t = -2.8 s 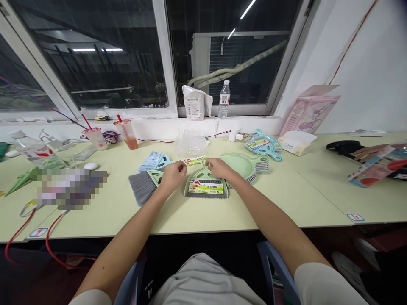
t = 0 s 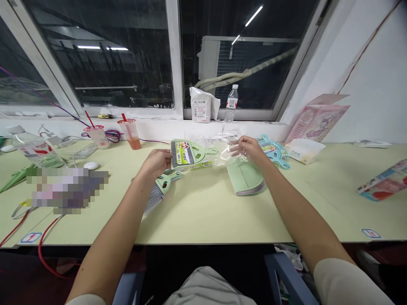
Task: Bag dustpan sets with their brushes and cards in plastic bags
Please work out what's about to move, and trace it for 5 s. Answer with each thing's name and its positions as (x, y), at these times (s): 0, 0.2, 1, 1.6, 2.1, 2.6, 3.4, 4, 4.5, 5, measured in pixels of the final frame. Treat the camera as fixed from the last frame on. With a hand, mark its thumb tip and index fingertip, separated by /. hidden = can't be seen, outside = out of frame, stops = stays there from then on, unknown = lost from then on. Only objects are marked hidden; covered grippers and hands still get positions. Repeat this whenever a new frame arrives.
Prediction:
green dustpan and brush set: (191, 153) (190, 155) (188, 155) (189, 157) (191, 159) (189, 160) (188, 158) (194, 159) (196, 160) (201, 161)
yellow label card: (182, 152) (182, 155) (179, 154) (183, 156) (183, 159) (181, 159) (183, 156) (187, 158) (189, 159) (195, 161)
clear plastic bag: (223, 150) (228, 153) (225, 154) (218, 153) (219, 152) (230, 146) (216, 156) (213, 158) (208, 160) (206, 162)
left hand: (174, 157)/(177, 152) (174, 158)/(177, 153) (172, 159)/(176, 154) (176, 160)/(177, 155) (177, 162)/(178, 159) (174, 162)/(175, 159) (178, 161)/(179, 156) (182, 163)/(184, 159) (182, 163)/(185, 158) (188, 164)/(189, 161)
right hand: (235, 145)/(241, 145) (243, 148)/(248, 147) (235, 153)/(240, 149) (231, 155)/(235, 148) (238, 152)/(241, 146) (245, 149)/(248, 143) (231, 155)/(235, 148) (233, 157)/(235, 149) (228, 158)/(231, 151) (224, 156)/(226, 151)

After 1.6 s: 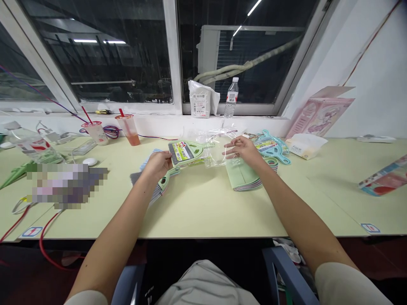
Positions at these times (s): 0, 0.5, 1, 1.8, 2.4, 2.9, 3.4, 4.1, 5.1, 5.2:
green dustpan and brush set: (188, 152) (189, 154) (187, 156) (186, 153) (192, 154) (194, 155) (200, 157) (204, 160) (207, 149) (206, 147)
yellow label card: (181, 152) (182, 154) (179, 155) (181, 152) (186, 154) (187, 155) (193, 157) (197, 160) (202, 148) (202, 146)
clear plastic bag: (216, 148) (218, 148) (229, 141) (214, 151) (211, 153) (206, 155) (205, 157) (206, 160) (207, 152) (206, 150)
left hand: (174, 155)/(175, 151) (175, 157)/(176, 154) (172, 158)/(173, 155) (176, 157)/(177, 152) (180, 158)/(182, 154) (180, 158)/(183, 154) (186, 160)/(187, 156) (188, 161)/(189, 158) (176, 147)/(179, 153) (182, 149)/(185, 153)
right hand: (229, 150)/(234, 143) (237, 147)/(240, 141) (244, 144)/(248, 138) (230, 151)/(234, 143) (231, 152)/(234, 144) (227, 154)/(230, 147) (222, 151)/(225, 146) (226, 149)/(225, 148) (233, 153)/(232, 147) (232, 153)/(231, 147)

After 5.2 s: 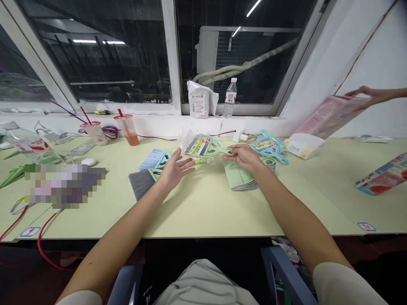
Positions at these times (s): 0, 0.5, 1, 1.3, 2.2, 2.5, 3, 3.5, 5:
green dustpan and brush set: (205, 147) (200, 160) (211, 176) (211, 174) (209, 187) (210, 189) (206, 181) (204, 175) (224, 171)
yellow label card: (200, 146) (192, 157) (206, 167) (208, 165) (206, 172) (205, 176) (204, 169) (203, 164) (218, 162)
clear plastic bag: (205, 150) (198, 165) (208, 177) (209, 175) (208, 187) (209, 189) (205, 181) (204, 176) (221, 173)
left hand: (181, 149)/(184, 153) (183, 156)/(180, 154) (194, 161)/(194, 159) (190, 159)/(192, 161) (201, 169)/(192, 167) (202, 170)/(195, 169) (195, 165)/(185, 164) (190, 160)/(183, 160) (194, 168)/(200, 163)
right hand: (230, 153)/(230, 147) (225, 149)/(226, 149) (222, 164)/(225, 158) (224, 159)/(229, 160) (213, 171)/(206, 169) (210, 173)/(205, 175) (221, 166)/(218, 170) (223, 158)/(221, 157) (233, 156)/(231, 151)

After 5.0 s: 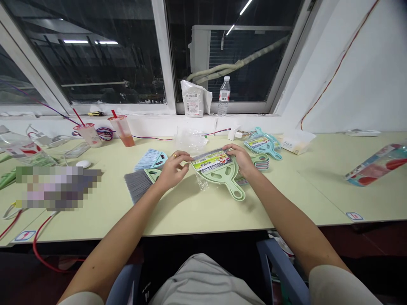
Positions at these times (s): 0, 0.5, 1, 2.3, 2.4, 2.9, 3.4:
green dustpan and brush set: (218, 169) (218, 169) (218, 170) (214, 183) (212, 180) (203, 162) (201, 158)
yellow label card: (212, 160) (213, 161) (213, 162) (205, 178) (204, 175) (196, 162) (193, 158)
clear plastic bag: (215, 170) (215, 170) (215, 172) (212, 185) (211, 182) (203, 163) (201, 160)
left hand: (189, 166)/(194, 161) (188, 167)/(194, 167) (189, 167)/(199, 168) (196, 171)/(199, 166) (196, 170)/(198, 166) (191, 164)/(189, 157) (187, 160)/(184, 154)
right hand: (227, 153)/(224, 149) (228, 154)/(225, 149) (228, 154)/(224, 150) (214, 162)/(210, 154) (213, 161)/(210, 154) (220, 147)/(221, 144) (220, 158)/(219, 153)

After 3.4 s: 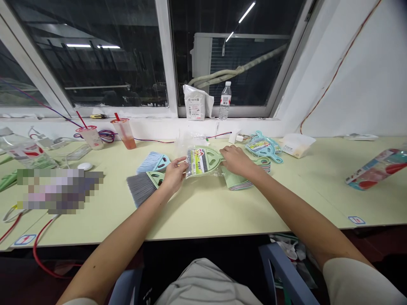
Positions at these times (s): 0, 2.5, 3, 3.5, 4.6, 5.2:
green dustpan and brush set: (205, 161) (221, 150) (224, 150) (227, 150) stops
yellow label card: (196, 161) (216, 151) (218, 150) stops
clear plastic bag: (205, 163) (219, 150) (222, 150) (226, 150) stops
left hand: (190, 163)/(187, 157) (198, 175)/(199, 175) (197, 175)/(198, 175) (194, 177)/(198, 177) (171, 173)/(171, 173) (170, 174)/(174, 173)

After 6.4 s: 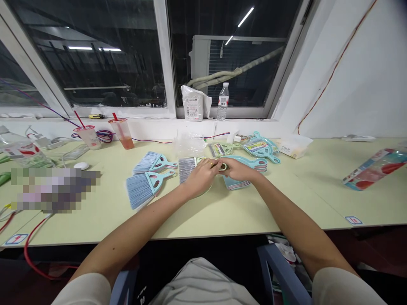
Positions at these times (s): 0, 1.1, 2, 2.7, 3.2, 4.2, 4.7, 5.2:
green brush with grey bristles: (194, 169) (202, 157) (200, 161) (202, 159) (200, 167) (190, 187) stops
green dustpan: (203, 172) (205, 162) (204, 166) (205, 164) (203, 171) (194, 191) (196, 194) (197, 193)
left hand: (215, 171)/(224, 164) (197, 158)/(195, 155) (196, 160)/(194, 156) (195, 158)/(194, 156) (195, 166)/(189, 161) (181, 176)/(179, 173) (185, 163)/(186, 163) (186, 162)/(182, 165)
right hand: (219, 171)/(214, 168) (223, 155)/(222, 153) (218, 160)/(218, 157) (218, 158)/(221, 156) (217, 162)/(217, 162) (210, 181)/(212, 187) stops

